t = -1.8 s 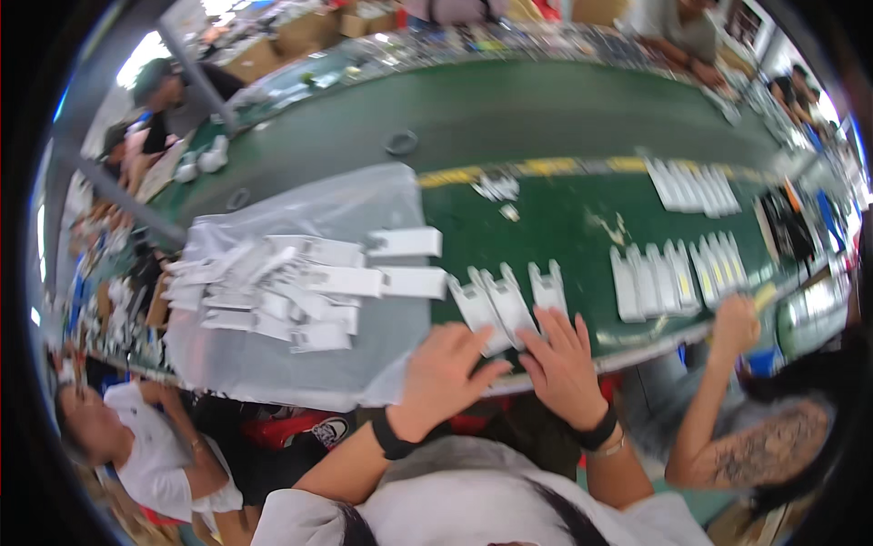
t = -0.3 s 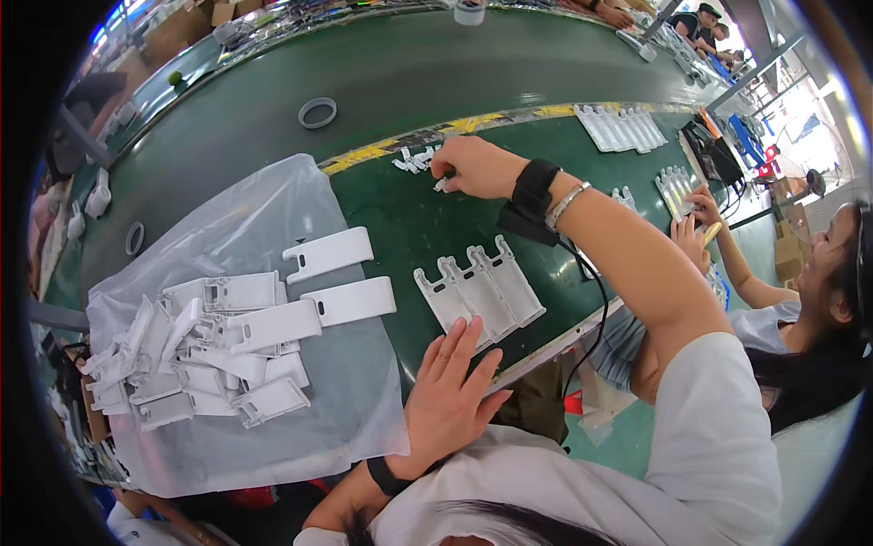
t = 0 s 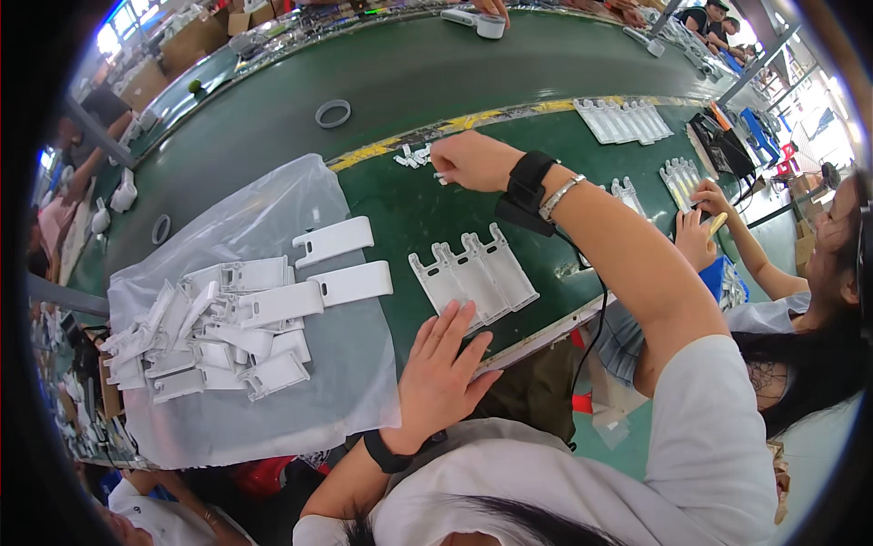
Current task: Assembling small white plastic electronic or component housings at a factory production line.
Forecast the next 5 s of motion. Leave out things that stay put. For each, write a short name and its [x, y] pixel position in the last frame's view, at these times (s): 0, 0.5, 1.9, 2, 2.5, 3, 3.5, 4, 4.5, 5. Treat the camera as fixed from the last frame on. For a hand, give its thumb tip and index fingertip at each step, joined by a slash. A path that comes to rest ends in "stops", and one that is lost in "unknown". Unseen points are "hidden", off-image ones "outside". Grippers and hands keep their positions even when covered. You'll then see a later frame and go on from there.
white plastic housing: [502, 270] [496, 267] [508, 277] [506, 278] [487, 264] [557, 233] [620, 212] [676, 194] stops
small white plastic insert: [442, 177] [497, 241] hidden hidden hidden hidden hidden hidden hidden hidden
small white plastic insert: hidden hidden hidden hidden hidden hidden [433, 157] [429, 153] [498, 336] [514, 277]
left hand: [490, 372]/[484, 335] [519, 352]/[521, 305] [526, 356]/[521, 310] [526, 355]/[521, 310] [505, 351]/[507, 303] [479, 357]/[479, 321] [498, 362]/[495, 323] [497, 362]/[493, 326] [490, 350]/[489, 339] [488, 331]/[488, 314]
right hand: [445, 179]/[440, 168] [506, 242]/[505, 239] [520, 277]/[499, 255] [519, 272]/[495, 254] [541, 304]/[529, 290] [577, 267]/[573, 246] [442, 156]/[442, 152] [453, 176]/[446, 162] [503, 335]/[502, 318] [511, 291]/[508, 283]

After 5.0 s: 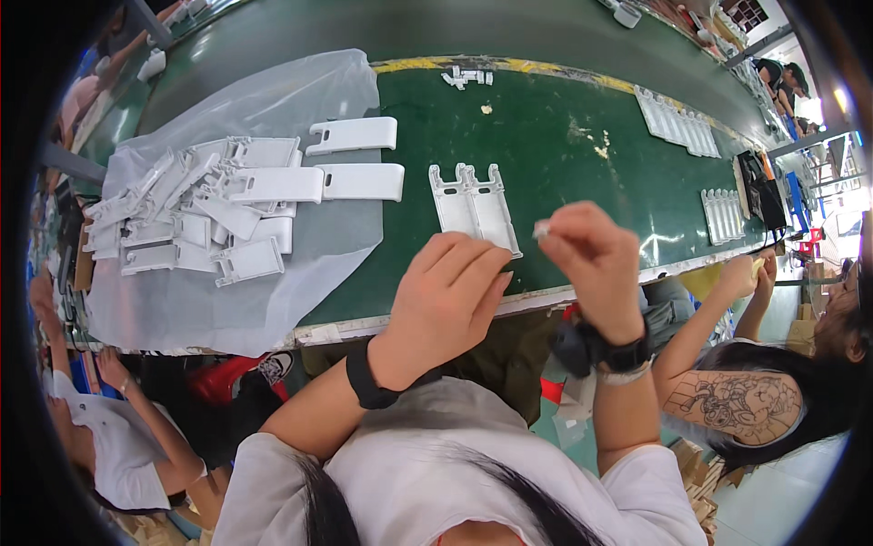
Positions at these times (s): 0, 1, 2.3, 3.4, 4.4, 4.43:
white plastic housing: [454, 209] [453, 221] [459, 216] [476, 226] stops
small white plastic insert: [542, 229] [483, 199] hidden hidden hidden hidden
small white plastic insert: hidden [487, 80] [493, 81] [464, 265] [536, 164] [514, 177]
left hand: [496, 279]/[503, 259] [491, 303]/[493, 267] [467, 291]/[472, 263] [442, 266]/[450, 266] [550, 384]/[541, 316] [552, 380]/[540, 317]
right hand: [534, 243]/[534, 233] [508, 228]/[493, 208] [498, 87]/[497, 78] [475, 268]/[480, 252] [536, 191]/[533, 175] [523, 202]/[519, 187]

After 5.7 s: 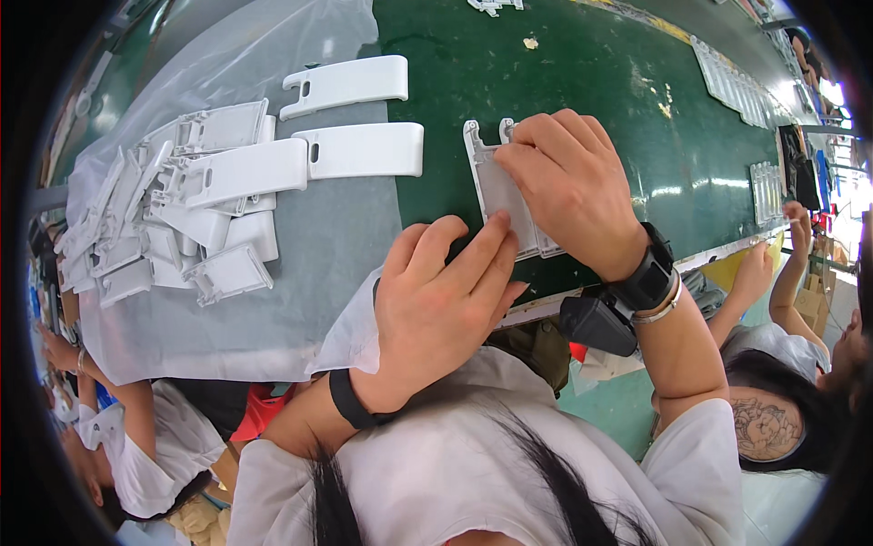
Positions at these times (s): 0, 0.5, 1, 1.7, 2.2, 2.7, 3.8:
white plastic housing: [539, 205] [548, 194] [654, 163] [714, 153] [725, 161] [745, 173] [745, 173]
white plastic housing: [499, 191] [494, 193] [623, 157] [691, 137] [709, 152] [733, 170] [733, 170]
white plastic housing: [360, 150] [360, 150] [360, 150] [360, 150] [360, 150] [360, 150] [592, 166]
white plastic housing: [346, 83] [346, 83] [346, 83] [346, 83] [346, 83] [346, 83] [493, 139]
left hand: [498, 286]/[507, 238] [489, 282]/[501, 241] [465, 342]/[484, 316] [455, 395]/[473, 378] [462, 398]/[476, 382] [363, 400]/[343, 388] [450, 165]/[466, 121]
right hand: [518, 172]/[513, 159] [543, 240]/[536, 201] [625, 212]/[626, 182] [691, 175]/[694, 151] [709, 183]/[709, 186] [531, 173]/[514, 133] [597, 178]/[589, 146]

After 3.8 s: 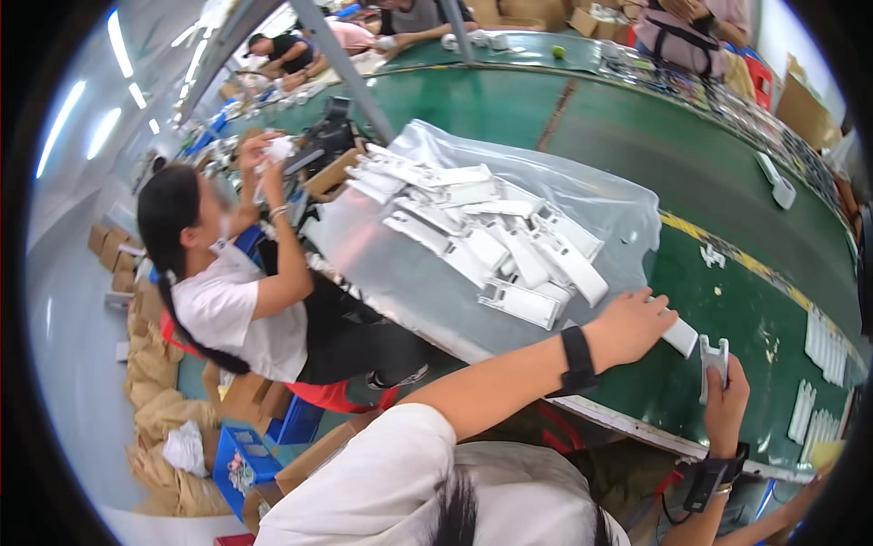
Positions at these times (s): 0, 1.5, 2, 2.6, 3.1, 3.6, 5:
white plastic housing: [713, 366] [693, 368] [713, 385] [721, 379] [719, 381] [735, 382] [719, 387]
white plastic housing: [674, 330] [670, 363] [692, 381] [699, 375] stops
white plastic housing: [570, 265] [621, 246] [673, 350] [681, 355] [685, 361] stops
small white plastic insert: hidden hidden hidden hidden [692, 249] [724, 336] [722, 361]
left hand: [649, 332]/[668, 313] [605, 250]/[616, 234] [693, 344]/[699, 311] [655, 407]/[678, 378] [690, 246]/[686, 239] [718, 332]/[719, 326] [663, 442]/[698, 412]
right hand: [713, 374]/[716, 353] [658, 404]/[675, 380] [675, 417]/[693, 398] [682, 412]/[700, 393] [694, 406]/[711, 390] [712, 410]/[727, 397] [729, 367]/[725, 368]

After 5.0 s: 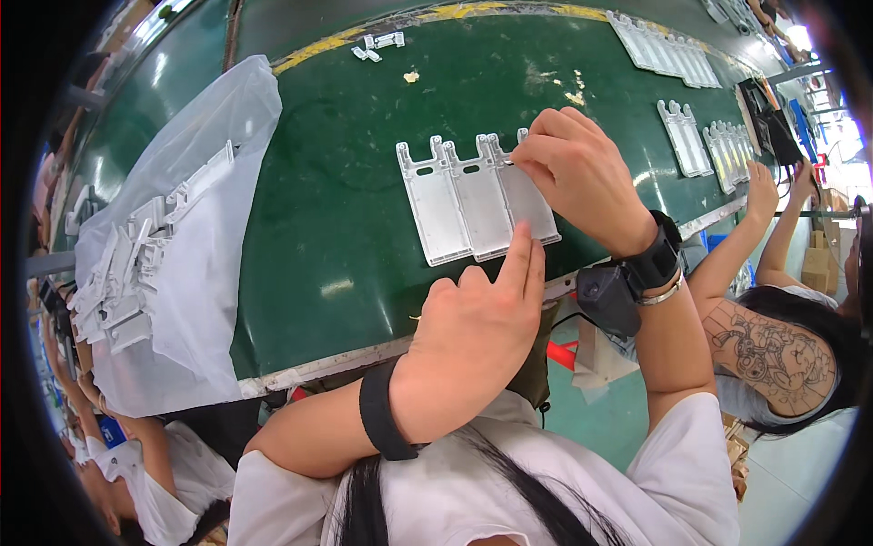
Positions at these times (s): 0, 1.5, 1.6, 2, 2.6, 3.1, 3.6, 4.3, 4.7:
small white plastic insert: hidden hidden hidden hidden [393, 42] [406, 49] [413, 178] [474, 248] [476, 163]
yellow sticker backing sheet: hidden [430, 314] [430, 313] [429, 310] hidden hidden [343, 265] hidden hidden
left hand: [505, 312]/[522, 248] [503, 301]/[527, 248] [504, 301]/[527, 248] [504, 302]/[525, 248] [479, 334]/[486, 261] [485, 336]/[494, 265] [387, 247]/[375, 218] [455, 276]/[459, 256] [466, 302]/[479, 252]
right hand: [529, 159]/[524, 162] [534, 167]/[535, 164] [536, 169]/[536, 165] [552, 186]/[527, 166] [448, 57]/[440, 50] [415, 47]/[420, 42] [450, 168]/[442, 157] [494, 237]/[483, 217] [501, 158]/[503, 159]

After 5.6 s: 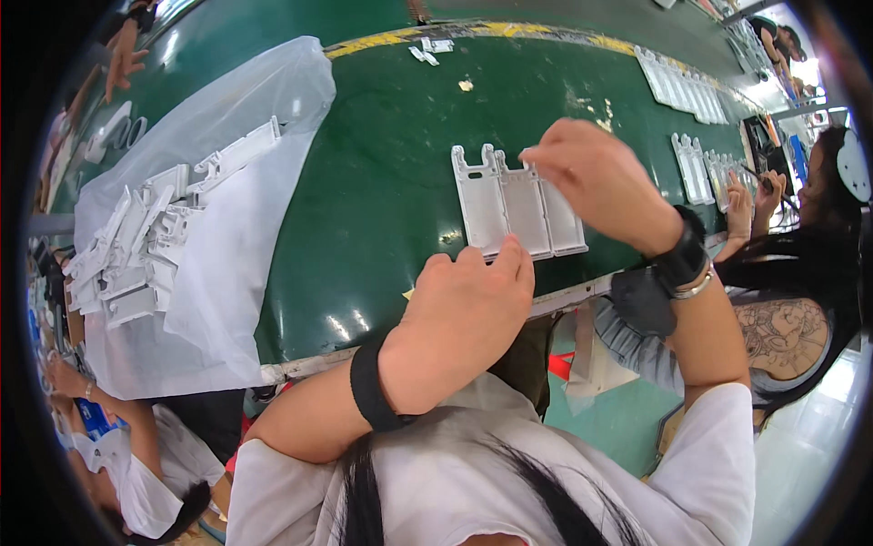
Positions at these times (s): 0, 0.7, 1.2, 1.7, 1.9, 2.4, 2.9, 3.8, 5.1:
white plastic housing: [563, 216] [563, 216] [563, 216] [563, 216] [563, 216] [563, 216] [566, 206] [571, 191] [564, 180]
small white plastic insert: hidden [451, 54] [482, 56] [500, 255] [512, 205] [477, 178] [483, 172] stops
yellow sticker backing sheet: [409, 293] [429, 305] [445, 315] [469, 330] hidden hidden hidden hidden hidden
left hand: [503, 302]/[510, 254] [496, 306]/[516, 262] [517, 294]/[524, 257] [486, 254]/[485, 258] [495, 283]/[492, 261] [488, 317]/[486, 261] [483, 316]/[481, 263] [469, 364]/[470, 320] [488, 332]/[491, 276]
right hand: [547, 173]/[530, 164] [448, 46]/[448, 40] [489, 62]/[487, 53] [520, 279]/[517, 254] [532, 222]/[527, 203] [492, 181]/[497, 178] [515, 209]/[502, 191] [484, 264]/[492, 216] [542, 224]/[539, 214]

